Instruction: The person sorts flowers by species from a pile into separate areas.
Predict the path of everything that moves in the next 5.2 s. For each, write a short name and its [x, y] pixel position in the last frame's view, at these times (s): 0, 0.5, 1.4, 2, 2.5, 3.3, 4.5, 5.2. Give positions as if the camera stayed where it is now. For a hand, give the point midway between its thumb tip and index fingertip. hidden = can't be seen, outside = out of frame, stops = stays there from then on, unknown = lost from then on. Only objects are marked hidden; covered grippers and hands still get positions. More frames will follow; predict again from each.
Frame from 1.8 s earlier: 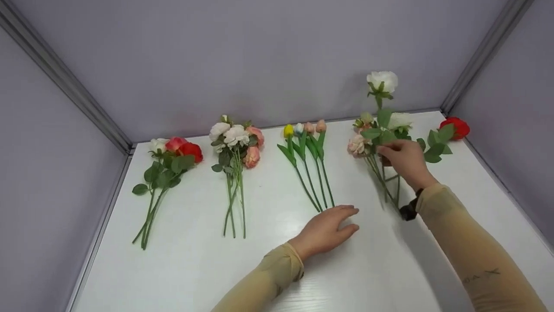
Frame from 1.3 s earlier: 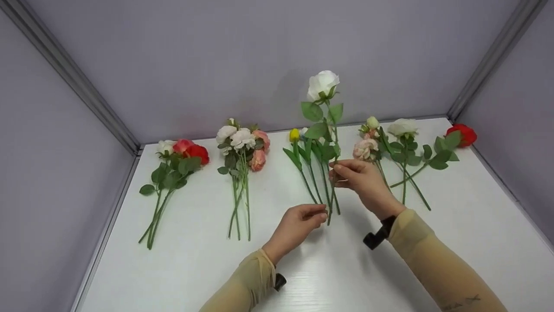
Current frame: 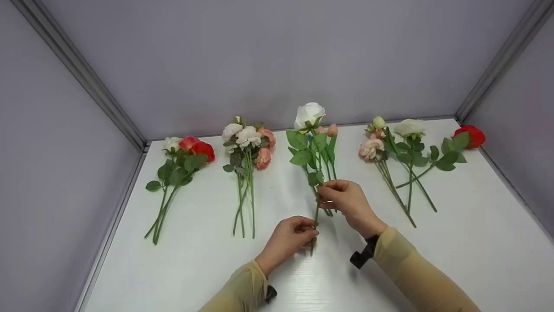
white rose: [312, 161] [309, 162] [174, 168] [180, 170] stops
cream tulip: [399, 158] [399, 158] [399, 158] [399, 158] [399, 158] [399, 158] [402, 159] [349, 149]
left hand: [318, 226] [307, 220] [172, 211] [172, 216] [184, 200] [333, 228] [377, 252] [339, 198]
right hand: [318, 187] [311, 187] [242, 208] unknown

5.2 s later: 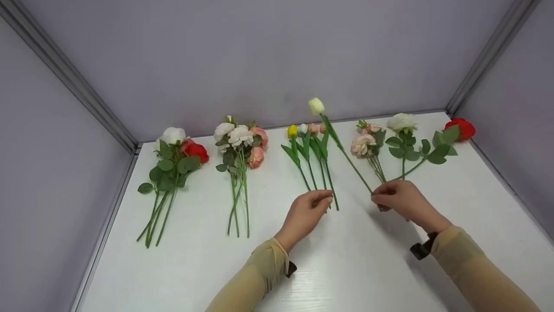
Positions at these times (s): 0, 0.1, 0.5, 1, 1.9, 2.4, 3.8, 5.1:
cream tulip: [340, 146] [323, 149] [291, 167] [294, 171] [297, 174] [305, 171] [318, 161] [318, 161]
left hand: [333, 194] [325, 185] [301, 175] [302, 180] [302, 182] [308, 186] [325, 227] [364, 241]
right hand: [371, 197] [356, 202] [321, 223] [312, 222] [313, 221] [319, 212] [356, 172] [409, 166]

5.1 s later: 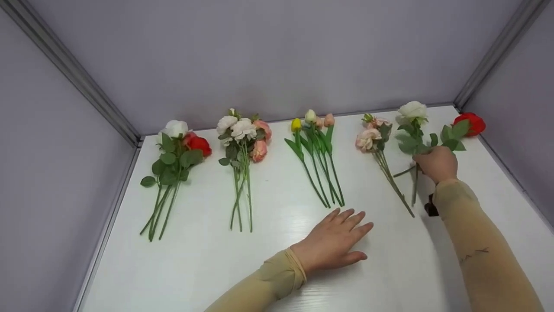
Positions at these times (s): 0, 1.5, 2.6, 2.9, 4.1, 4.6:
large cream-white rose: [415, 145] [318, 153] [312, 157] [275, 150] [176, 158] [174, 158]
left hand: [368, 237] [321, 216] [308, 208] [267, 201] [160, 208] [160, 197]
right hand: [415, 161] [316, 172] [307, 177] [287, 182] [242, 212] [253, 207]

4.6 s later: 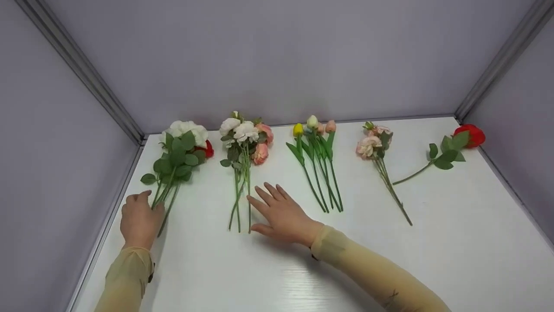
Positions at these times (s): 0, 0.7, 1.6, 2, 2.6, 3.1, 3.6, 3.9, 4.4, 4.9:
pale pink peony spray: [378, 163] [378, 163] [376, 160] [376, 150] [337, 146] [323, 149] [314, 154] [315, 158] [312, 154] [293, 152]
left hand: [161, 195] [293, 211] [376, 253] [356, 226] [334, 219] [324, 224] [318, 219] [316, 220] [312, 217] [285, 207]
right hand: [252, 208] [361, 165] [383, 175] [375, 165] [334, 171] [324, 180] [318, 186] [317, 184] [312, 184] [300, 181]

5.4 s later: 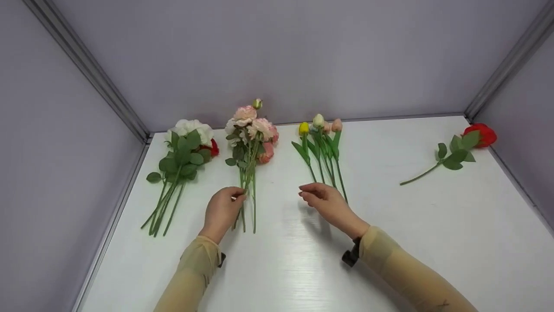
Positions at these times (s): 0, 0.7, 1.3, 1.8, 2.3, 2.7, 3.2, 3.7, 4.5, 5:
pale pink peony spray: [252, 153] [255, 157] [261, 159] [262, 160] [270, 161] [268, 161] [272, 163] [269, 162] [280, 162] [289, 162]
left hand: [248, 193] [249, 196] [257, 197] [257, 198] [261, 198] [258, 199] [261, 199] [263, 201] [266, 199] [271, 192]
right hand: [302, 190] [303, 194] [304, 195] [307, 192] [322, 190] stops

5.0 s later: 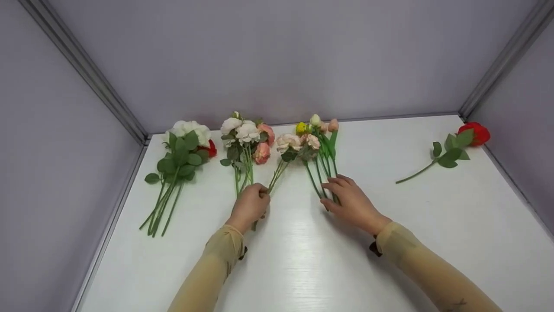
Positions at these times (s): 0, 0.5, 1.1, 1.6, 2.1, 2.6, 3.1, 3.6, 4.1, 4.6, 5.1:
pale pink peony spray: [286, 161] [261, 151] [260, 158] [272, 156] [276, 160] stops
red rose: [448, 152] [448, 152] [448, 152] [448, 152] [448, 152] [448, 152] [448, 152] [449, 151] [450, 153] [446, 153] [376, 134]
left hand: [269, 191] [257, 177] [270, 189] [278, 185] [275, 186] [277, 181] [337, 200] [391, 246] unknown
right hand: [321, 192] [321, 190] [307, 191] [305, 194] [309, 195] [314, 194] [366, 167] [431, 164] [432, 170] [429, 174] [367, 160]

